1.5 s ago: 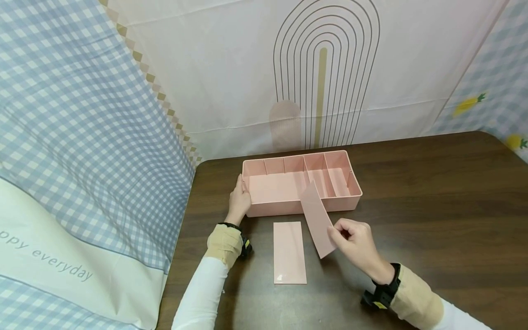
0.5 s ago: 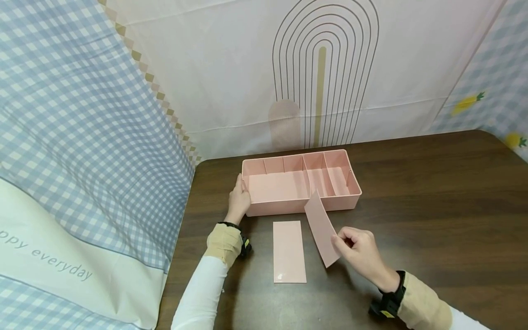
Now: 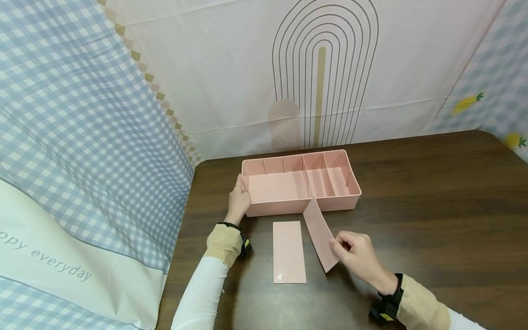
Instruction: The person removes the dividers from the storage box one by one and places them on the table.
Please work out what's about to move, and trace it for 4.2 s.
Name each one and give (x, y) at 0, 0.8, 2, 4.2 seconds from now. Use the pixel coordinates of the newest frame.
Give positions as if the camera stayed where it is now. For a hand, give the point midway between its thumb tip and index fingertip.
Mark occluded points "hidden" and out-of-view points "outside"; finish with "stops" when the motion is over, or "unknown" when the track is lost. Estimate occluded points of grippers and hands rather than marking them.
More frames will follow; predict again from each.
pink plastic divider: (321, 235) (322, 238) (323, 240) (321, 245)
right hand: (337, 246) (336, 248) (339, 253) (342, 263)

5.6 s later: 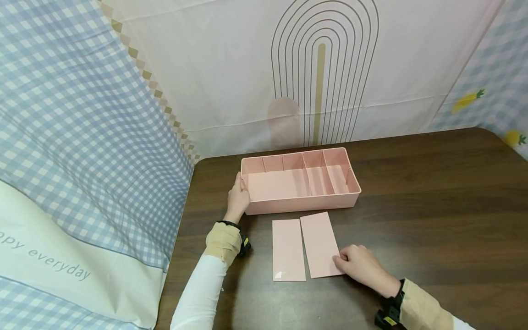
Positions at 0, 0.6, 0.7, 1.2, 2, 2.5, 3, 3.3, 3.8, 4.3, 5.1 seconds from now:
right hand: (342, 262) (343, 262) (343, 262) (343, 262) (342, 262) (340, 257) (338, 252) (338, 249) (338, 245) (336, 242) (332, 232)

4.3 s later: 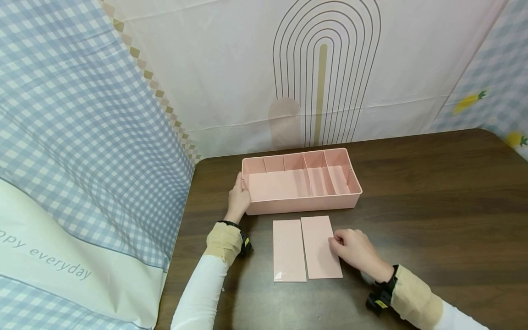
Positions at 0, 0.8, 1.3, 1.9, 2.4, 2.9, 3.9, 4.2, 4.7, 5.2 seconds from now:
right hand: (337, 243) (333, 233) (332, 227) (329, 222) (327, 218) (325, 212) (322, 202) (322, 198) (316, 193) (314, 192)

